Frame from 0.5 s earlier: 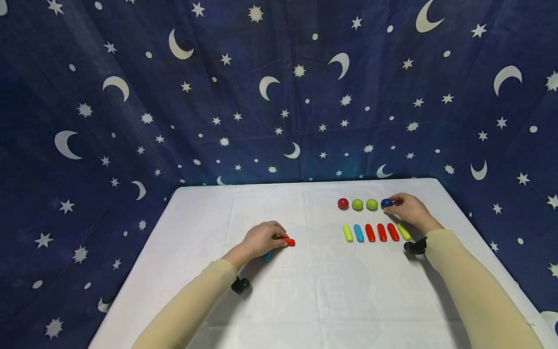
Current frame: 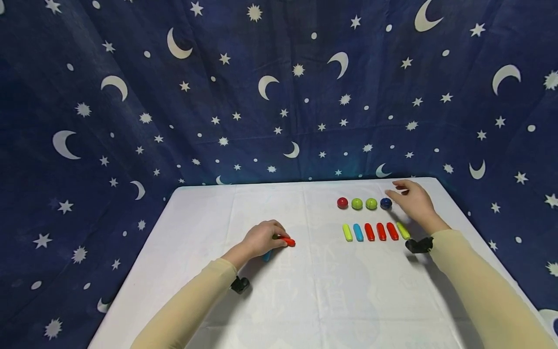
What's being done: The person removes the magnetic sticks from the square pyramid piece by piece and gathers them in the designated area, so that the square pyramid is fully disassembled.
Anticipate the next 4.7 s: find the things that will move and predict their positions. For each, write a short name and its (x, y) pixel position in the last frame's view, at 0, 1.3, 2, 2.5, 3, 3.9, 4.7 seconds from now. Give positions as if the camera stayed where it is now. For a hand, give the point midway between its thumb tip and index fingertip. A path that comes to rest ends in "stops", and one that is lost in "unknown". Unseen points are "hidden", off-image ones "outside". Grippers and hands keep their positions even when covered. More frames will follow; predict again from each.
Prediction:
red magnetic stick: (289, 241) (291, 239) (296, 233) (354, 211) (411, 215) (415, 228) (414, 229)
right hand: (393, 187) (294, 243) (298, 238) (356, 211) (412, 213) (418, 226) (420, 226)

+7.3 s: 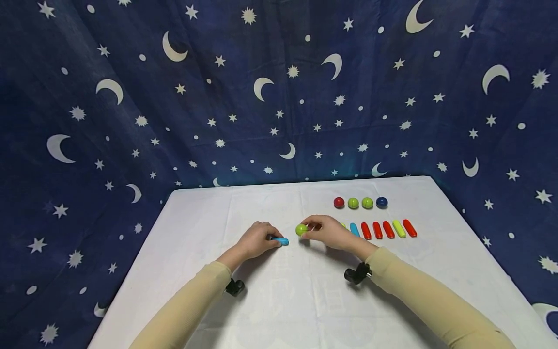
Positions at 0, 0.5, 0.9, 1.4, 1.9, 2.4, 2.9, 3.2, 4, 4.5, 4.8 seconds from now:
green magnetic ball: (302, 230) (367, 197) (397, 194) (399, 200) stops
right hand: (304, 231) (370, 198) (402, 195) (405, 202) stops

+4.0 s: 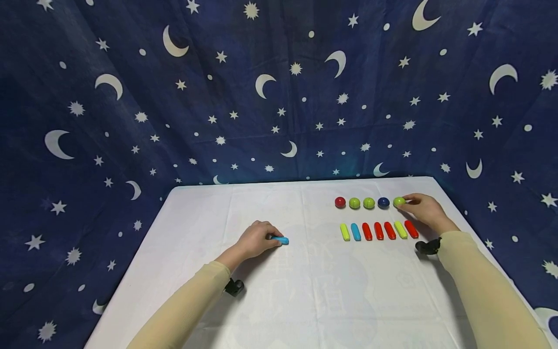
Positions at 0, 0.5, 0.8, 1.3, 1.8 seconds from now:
light blue magnetic stick: (281, 239) (281, 239) (281, 239) (299, 238) (324, 232)
left hand: (284, 242) (284, 242) (284, 242) (300, 242) (326, 235)
right hand: (407, 204) (406, 204) (407, 202) (413, 193) (392, 206)

